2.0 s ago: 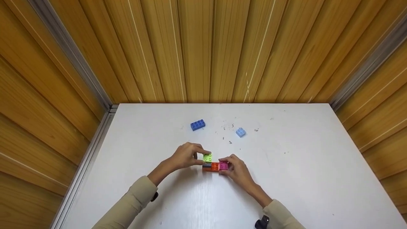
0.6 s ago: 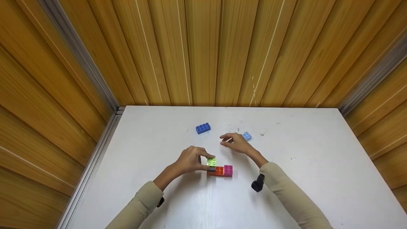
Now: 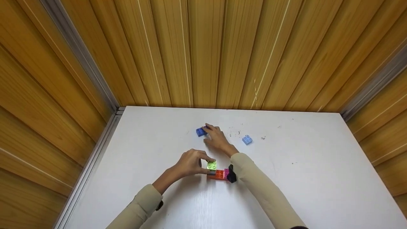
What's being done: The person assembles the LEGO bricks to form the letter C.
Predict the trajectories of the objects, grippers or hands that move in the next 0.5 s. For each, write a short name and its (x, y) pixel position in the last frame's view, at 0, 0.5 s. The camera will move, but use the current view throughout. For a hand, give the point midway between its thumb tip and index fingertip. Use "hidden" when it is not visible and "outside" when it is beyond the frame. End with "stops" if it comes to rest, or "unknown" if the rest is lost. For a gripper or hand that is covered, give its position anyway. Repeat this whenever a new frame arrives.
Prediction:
right hand: (207, 135) (214, 140)

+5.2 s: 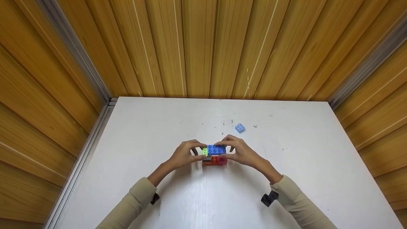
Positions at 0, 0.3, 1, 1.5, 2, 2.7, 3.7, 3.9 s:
small light blue LEGO brick: (240, 128) (240, 128) (239, 128) (240, 128) (241, 135) (243, 152) (232, 152) (231, 152)
right hand: (221, 154) (225, 149) (246, 132) (246, 129) (245, 137) (245, 155) (236, 154) (234, 155)

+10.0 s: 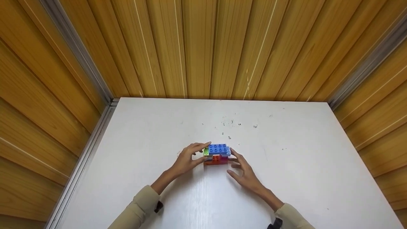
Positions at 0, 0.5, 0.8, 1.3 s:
long blue LEGO brick: (218, 149) (217, 146) (216, 141) (215, 138)
small light blue LEGO brick: (228, 151) (227, 149) (225, 146) (223, 143)
left hand: (212, 153) (210, 155) (210, 149) (210, 145)

